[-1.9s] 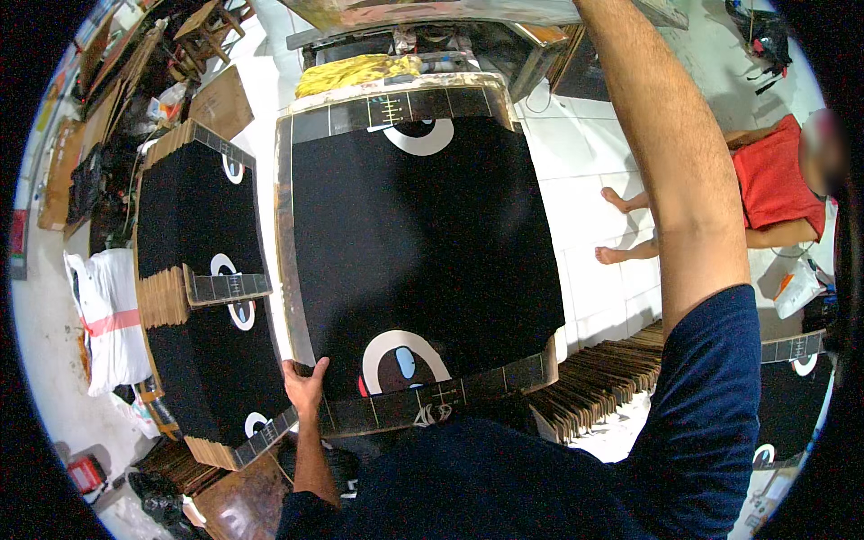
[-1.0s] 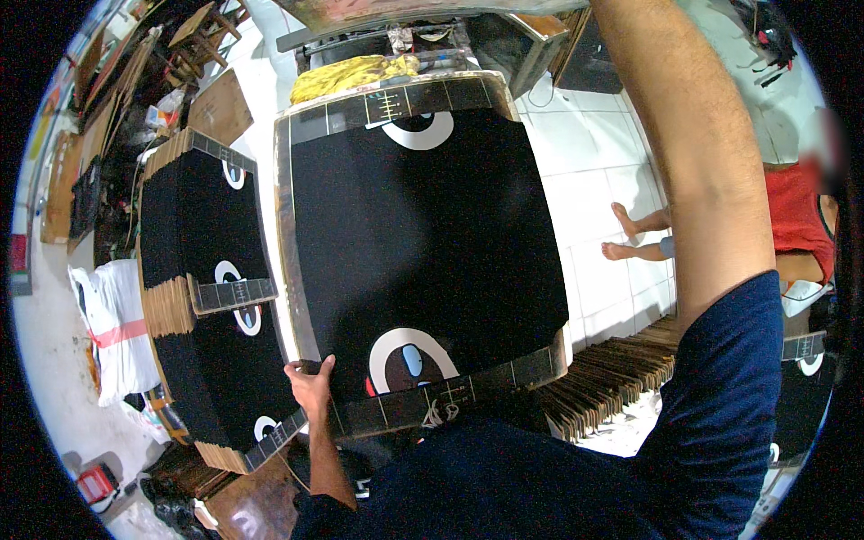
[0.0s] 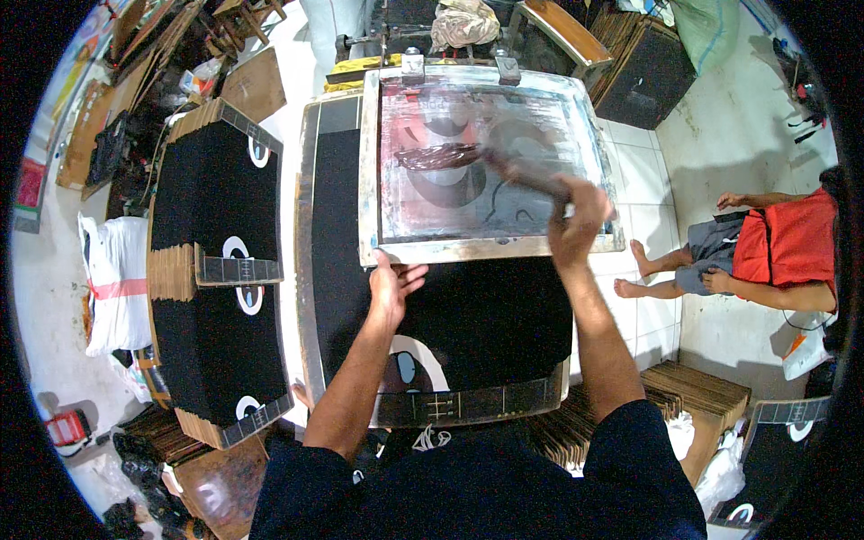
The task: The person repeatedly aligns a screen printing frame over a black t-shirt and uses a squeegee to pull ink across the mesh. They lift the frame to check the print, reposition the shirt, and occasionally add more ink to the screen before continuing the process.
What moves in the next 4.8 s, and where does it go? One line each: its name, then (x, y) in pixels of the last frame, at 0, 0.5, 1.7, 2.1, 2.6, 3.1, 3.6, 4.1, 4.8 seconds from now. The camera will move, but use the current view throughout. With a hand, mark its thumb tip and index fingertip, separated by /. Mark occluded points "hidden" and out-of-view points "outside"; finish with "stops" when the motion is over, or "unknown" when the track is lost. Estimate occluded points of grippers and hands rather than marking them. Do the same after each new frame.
screen printing frame: (489, 162) (478, 164) stops
squeegee: (520, 173) (464, 130) (446, 110) (446, 100) (446, 104) (447, 106) (449, 158) (453, 161) (450, 145)
left hand: (376, 246)/(403, 251) (410, 278)/(359, 236) (412, 282)/(364, 247) (410, 279)/(363, 244) (410, 277)/(364, 243) (410, 278)/(363, 242) (408, 279)/(362, 242) (406, 276)/(359, 239) (405, 279)/(363, 249)
right hand: (557, 192)/(556, 176) (470, 142)/(463, 124) (444, 119)/(441, 102) (444, 108)/(445, 93) (444, 110)/(444, 94) (450, 114)/(446, 98) (461, 164)/(454, 156) (461, 168)/(452, 158) (460, 156)/(455, 136)

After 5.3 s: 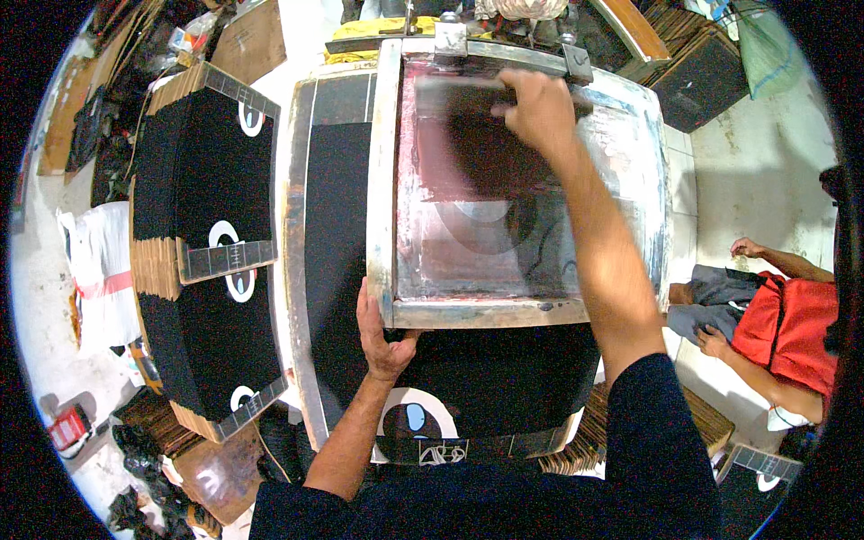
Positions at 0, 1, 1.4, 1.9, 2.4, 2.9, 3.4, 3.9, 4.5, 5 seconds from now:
screen printing frame: (521, 189) (519, 194) (541, 190) (581, 218) (710, 139) (666, 28) (663, 5) outside outside outside
squeegee: (499, 97) (506, 62) stops
board with black printed shirt: hidden hidden hidden hidden hidden hidden hidden (332, 279) (224, 348) (356, 275)
left hand: (423, 321)/(373, 293) (421, 320)/(371, 291) (418, 313)/(362, 284) (416, 318)/(339, 284) (302, 294)/(219, 246) (300, 379)/(289, 380) (319, 384)/(315, 382) (319, 403)/(315, 404) (156, 363)/(157, 371) (502, 483)/(515, 474)
right hand: (498, 109)/(502, 82) (586, 80)/(593, 64) (518, 298)/(532, 280) (522, 293)/(542, 281) (752, 8)/(734, 32) unknown

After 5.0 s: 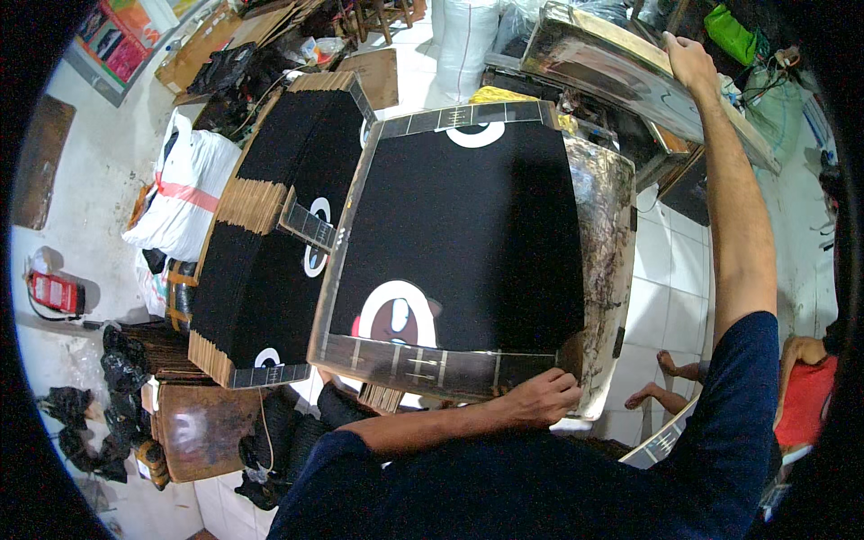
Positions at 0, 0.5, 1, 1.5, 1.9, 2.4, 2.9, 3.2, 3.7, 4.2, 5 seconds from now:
screen printing frame: (641, 84) (637, 83) (653, 96) (654, 109) (645, 112) (654, 94) (654, 112) (632, 186) (564, 211) (506, 177) (495, 219)
board with black printed shirt: (452, 250) (469, 247) (541, 263) (516, 283) (515, 281) (516, 276) (530, 292) stops
left hand: (553, 413)/(566, 402) (328, 301)/(324, 314) (381, 323)/(387, 331) (387, 336)/(376, 344) (396, 333)/(375, 336) (399, 329)/(375, 328) (492, 240)/(465, 214) (531, 182)/(550, 190) (470, 247)/(479, 258) (430, 231)/(433, 249) (445, 246)/(448, 255)
right hand: (663, 36)/(670, 39) (664, 39)/(670, 41) (665, 34)/(669, 49) (668, 37)/(677, 53) (669, 22)/(683, 37) (670, 14)/(682, 37) (658, 68)/(660, 80) (616, 188)/(617, 194) (650, 364)/(648, 361) (566, 344)/(562, 347) (557, 294)/(559, 289)

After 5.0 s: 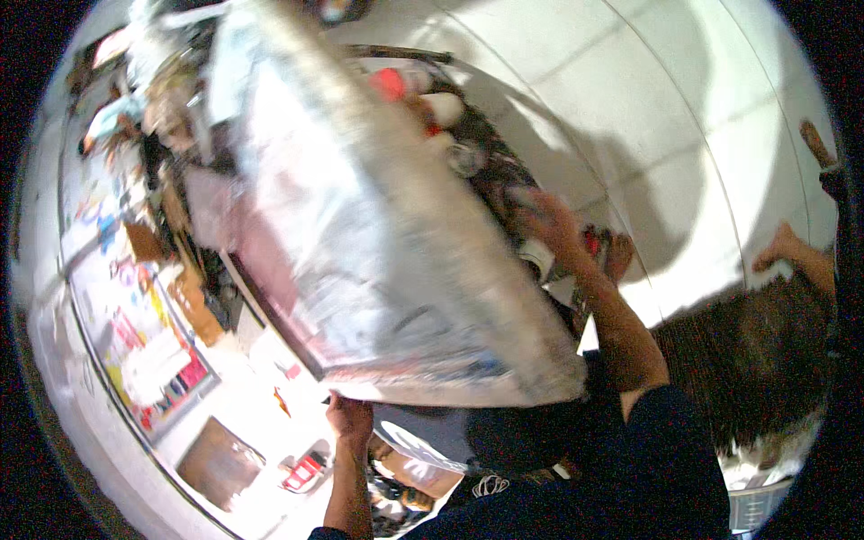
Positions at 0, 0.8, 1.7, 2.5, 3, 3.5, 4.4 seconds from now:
screen printing frame: (371, 236) (342, 226) (328, 244) (358, 204) (375, 204) (375, 232) (405, 217)
spray bottle with purple nozzle: hidden (315, 435) (313, 445) (264, 426) (307, 498) (640, 205) hidden
left hand: (326, 386)/(343, 373) (360, 353)/(385, 344) (360, 350)/(386, 338) (358, 358)/(376, 346) (350, 370)/(366, 357) (332, 386)/(348, 368) (340, 386)/(354, 368)
right hand: (525, 218)/(528, 199) (269, 409)/(286, 383) (293, 423)/(267, 406) (229, 404)/(253, 390) (269, 482)/(289, 462) (619, 206)/(634, 173) (595, 206)/(604, 185)

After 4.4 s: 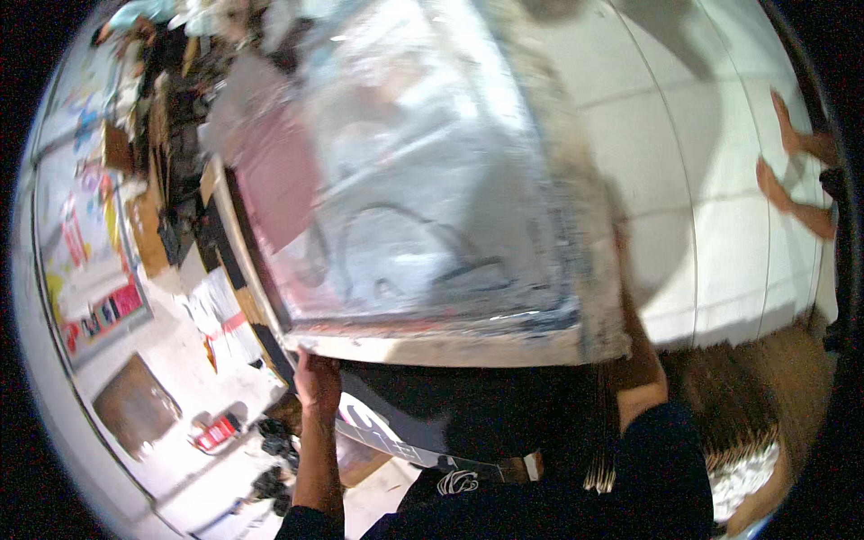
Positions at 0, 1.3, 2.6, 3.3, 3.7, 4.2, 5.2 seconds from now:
screen printing frame: (412, 189) (287, 222) (318, 201) (327, 209) (326, 204) (329, 202) (308, 216)
squeegee: (246, 105) (257, 206) (228, 150) (230, 166) (220, 162) (227, 266) (200, 256)
left hand: (299, 345)/(317, 328) (347, 332)/(291, 299) (347, 334)/(292, 301) (346, 338)/(293, 305) (343, 335)/(292, 303) (345, 335)/(291, 304) (338, 339)/(281, 319)
right hand: (585, 232)/(596, 217) (294, 190)/(269, 171) (277, 125)/(249, 113) (281, 133)/(259, 121) (272, 130)/(247, 109) (304, 224)/(286, 222) (277, 203)/(252, 188)

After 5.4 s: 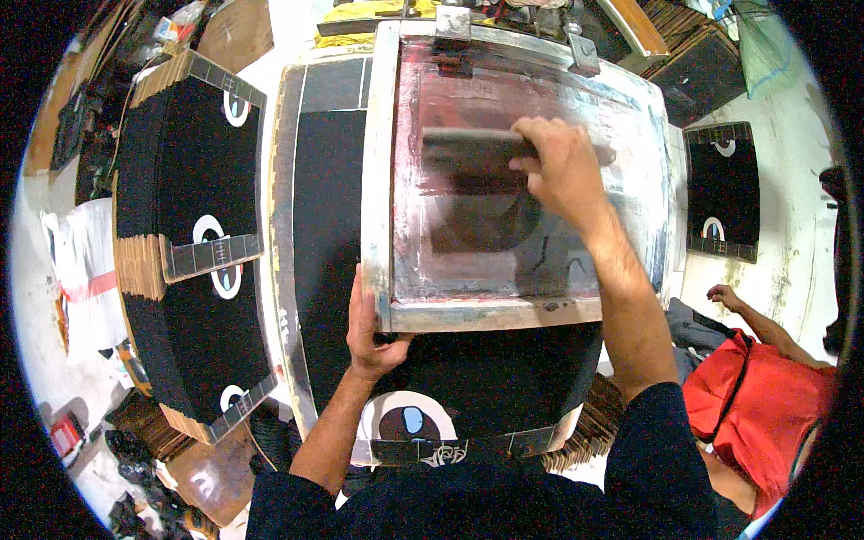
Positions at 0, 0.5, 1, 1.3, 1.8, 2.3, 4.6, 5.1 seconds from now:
screen printing frame: (520, 180) (487, 174) (499, 193) (500, 205) (644, 24) outside hidden outside
squeegee: (510, 148) (473, 71) (352, 130) (352, 130) hidden hidden hidden hidden
board with black printed shirt: hidden hidden hidden hidden hidden hidden (278, 322) (223, 488)
left hand: (418, 326)/(369, 288) (425, 322)/(385, 283) (455, 313)/(408, 262) (464, 311)/(410, 255) (459, 419)/(311, 401) (401, 463)/(384, 467) (275, 404)/(277, 410) (268, 527)/outside
right hand: (522, 161)/(519, 134) (521, 56)/(513, 23) (567, 219)/(577, 200) (578, 244)/(589, 214) unknown

